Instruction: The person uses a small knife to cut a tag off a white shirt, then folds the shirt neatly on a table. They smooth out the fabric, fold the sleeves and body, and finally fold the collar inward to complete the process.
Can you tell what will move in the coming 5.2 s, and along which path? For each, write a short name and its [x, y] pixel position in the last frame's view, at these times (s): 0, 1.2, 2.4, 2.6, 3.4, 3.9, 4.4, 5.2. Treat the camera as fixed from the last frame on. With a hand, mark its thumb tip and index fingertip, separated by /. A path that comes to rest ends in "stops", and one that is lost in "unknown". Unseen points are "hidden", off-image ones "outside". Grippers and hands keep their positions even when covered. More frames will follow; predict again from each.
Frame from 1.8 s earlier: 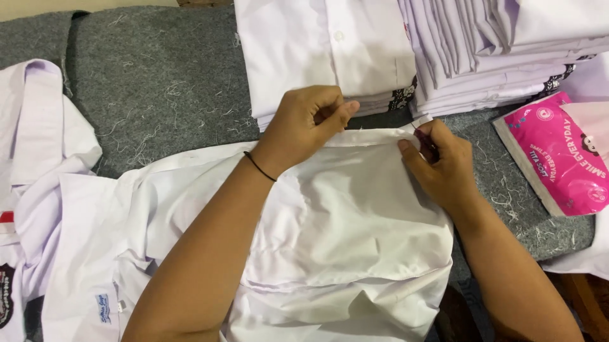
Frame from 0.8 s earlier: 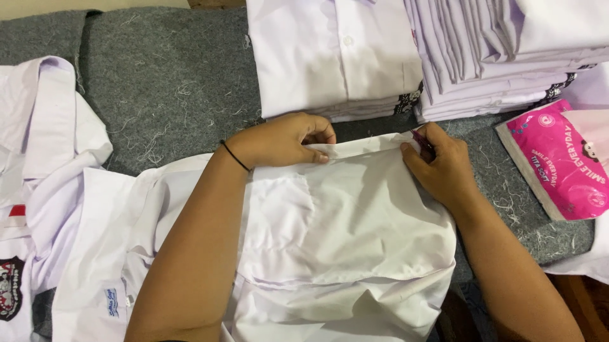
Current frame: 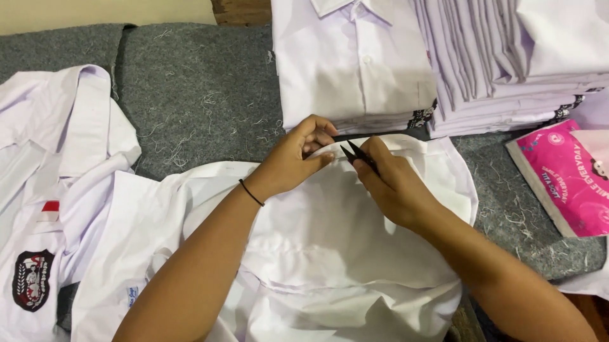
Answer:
white shirt with pocket badge: [295, 256] [285, 255] [284, 256] stops
black and purple thread snips: [364, 158] [356, 164] [356, 167] [356, 167] [353, 169] [357, 172] [362, 170] [367, 170]
left hand: [333, 157]/[337, 133] [330, 156]/[335, 147] [332, 150]/[338, 146] [332, 151]/[338, 146] [334, 151]/[339, 144] [337, 159]/[342, 144] [335, 158]/[341, 146] [342, 167]/[341, 148]
right hand: [359, 164]/[359, 164] [357, 168]/[357, 173] [356, 169]/[356, 173] [356, 169]/[356, 173] [361, 157]/[341, 174] [358, 158]/[345, 185] [363, 151]/[352, 178] [347, 160]/[348, 160]

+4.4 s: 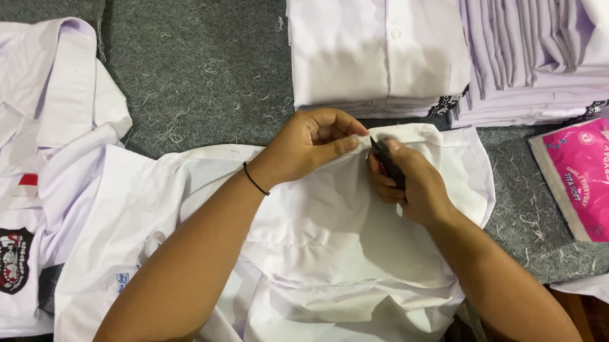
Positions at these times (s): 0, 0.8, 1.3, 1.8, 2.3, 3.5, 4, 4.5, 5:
white shirt with pocket badge: [290, 252] [290, 250] [291, 250] [290, 251] [290, 252] [289, 251] [290, 251] [295, 256] [299, 262]
black and purple thread snips: [384, 160] [392, 160] [385, 157] [385, 157] [385, 158] hidden [407, 152] [428, 158] [430, 152]
left hand: [358, 145]/[364, 131] [364, 156]/[365, 134] [362, 165]/[363, 144] [355, 151]/[352, 129] [358, 152]/[351, 128] [360, 162]/[366, 134] [349, 116]/[345, 106] [307, 157]/[307, 150] [268, 163]/[271, 155]
right hand: [389, 139]/[372, 168] [368, 148]/[371, 148] [374, 145]/[377, 147] [404, 139]/[379, 138] [373, 148]/[367, 143] [400, 137]/[385, 137] [373, 150]/[400, 146] [417, 134]/[418, 150] [428, 136]/[429, 143]

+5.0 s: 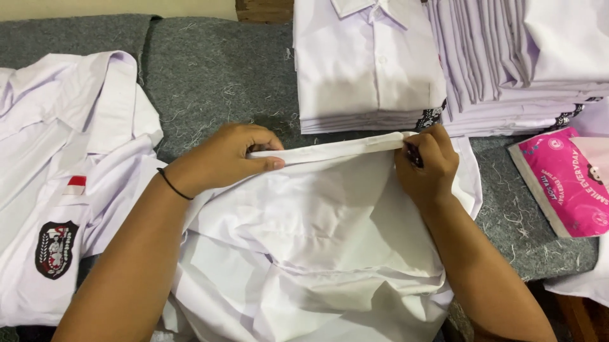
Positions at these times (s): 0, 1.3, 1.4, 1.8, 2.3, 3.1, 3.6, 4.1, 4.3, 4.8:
white shirt with pocket badge: [304, 247] [278, 278] [278, 305] [294, 277] [301, 284] [297, 283] [301, 269] [307, 269] [305, 266] [308, 258]
black and purple thread snips: [413, 154] [526, 209] [527, 211] [529, 225] stops
left hand: [279, 162]/[281, 156] [404, 306]/[389, 235] outside/[470, 280] [282, 243]/[279, 208] [265, 263]/[255, 213] [256, 275]/[247, 220] [252, 269]/[245, 217] [255, 266]/[250, 217] [257, 265]/[251, 216] unknown
right hand: [411, 141]/[411, 146] [509, 211]/[530, 203] [513, 212]/[533, 204] [459, 229]/[478, 268] [489, 232]/[516, 242] [289, 222]/[289, 185] [368, 142]/[370, 146] [313, 184]/[307, 154] [412, 177]/[422, 146] [351, 187]/[352, 155]

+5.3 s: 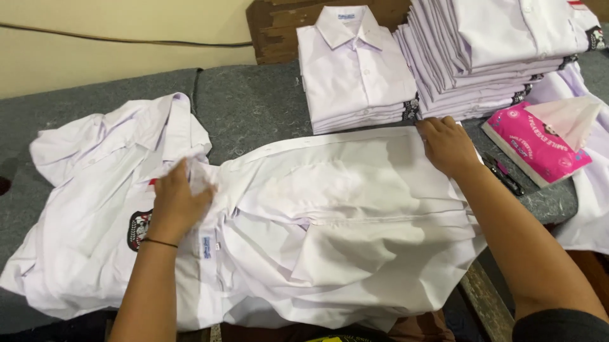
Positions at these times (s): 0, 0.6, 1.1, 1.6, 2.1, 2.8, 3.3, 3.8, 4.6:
white shirt with pocket badge: [328, 223] [324, 226] [326, 212] [332, 236] [333, 236] [327, 228] [332, 204] [333, 229] [348, 232]
left hand: [215, 188]/[188, 160] [177, 174]/[178, 166] [159, 158]/[162, 157] [163, 228]/[191, 229] [144, 245]/[178, 232] [222, 211]/[209, 182] [155, 144]/[164, 130] [145, 268]/[169, 255] [250, 195]/[241, 208]
right hand: [426, 138]/[423, 135] [431, 129]/[428, 127] [480, 109]/[481, 111] [488, 206]/[480, 207] [369, 196]/[359, 180] [393, 196]/[392, 167] [515, 83]/[514, 77] [530, 231]/[510, 213] [473, 170]/[480, 188]

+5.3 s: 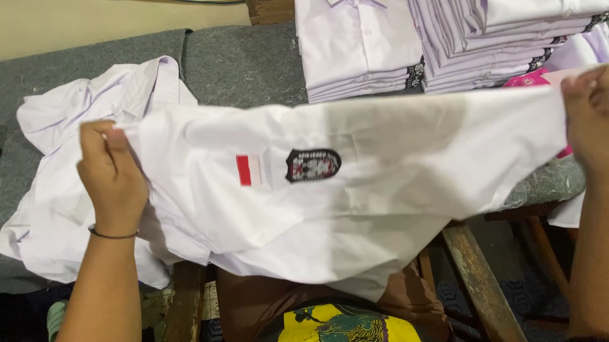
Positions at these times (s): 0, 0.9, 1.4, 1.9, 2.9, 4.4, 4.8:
white shirt with pocket badge: [328, 185] [307, 193] [299, 194] [315, 190] [321, 206] [322, 186] [316, 190]
left hand: [114, 131]/[118, 132] [121, 198]/[124, 186] [178, 249]/[171, 192] [203, 253]/[199, 213] [134, 270]/[156, 245] [171, 121]/[161, 137] [157, 159]/[151, 156]
right hand: [566, 77]/[570, 85] [457, 163]/[458, 172] [436, 176]/[430, 174] [512, 108]/[511, 118] [501, 199]/[510, 201] [487, 96]/[495, 111] [470, 115]/[484, 118]

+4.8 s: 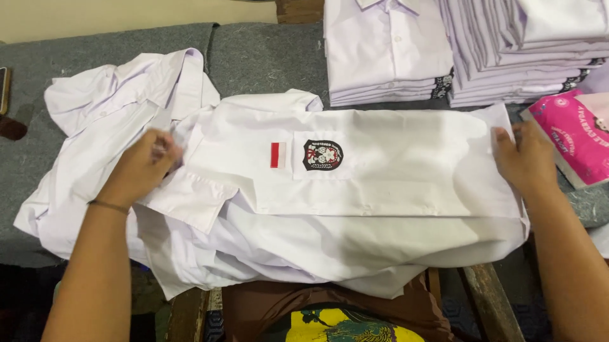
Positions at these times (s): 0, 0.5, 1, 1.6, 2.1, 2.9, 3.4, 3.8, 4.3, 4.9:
white shirt with pocket badge: [333, 195] [332, 201] [335, 210] [334, 207] [333, 213] [337, 205] [339, 205] [344, 208] [351, 209] [345, 203]
left hand: [180, 151]/[173, 146] [155, 201]/[154, 218] [208, 216]/[203, 193] [213, 175]/[201, 158] [212, 165]/[209, 160] [300, 180]/[290, 154] [308, 186]/[300, 155] [469, 256]/[461, 223] [386, 201]/[384, 182] [367, 193]/[357, 163]
right hand: [499, 131]/[513, 135] [526, 149]/[536, 149] [512, 155]/[517, 164] [426, 157]/[431, 141] [398, 179]/[394, 159] [345, 189]/[348, 159] [530, 210]/[531, 187] [556, 206]/[550, 192] [394, 194]/[391, 168] [545, 200]/[537, 177]

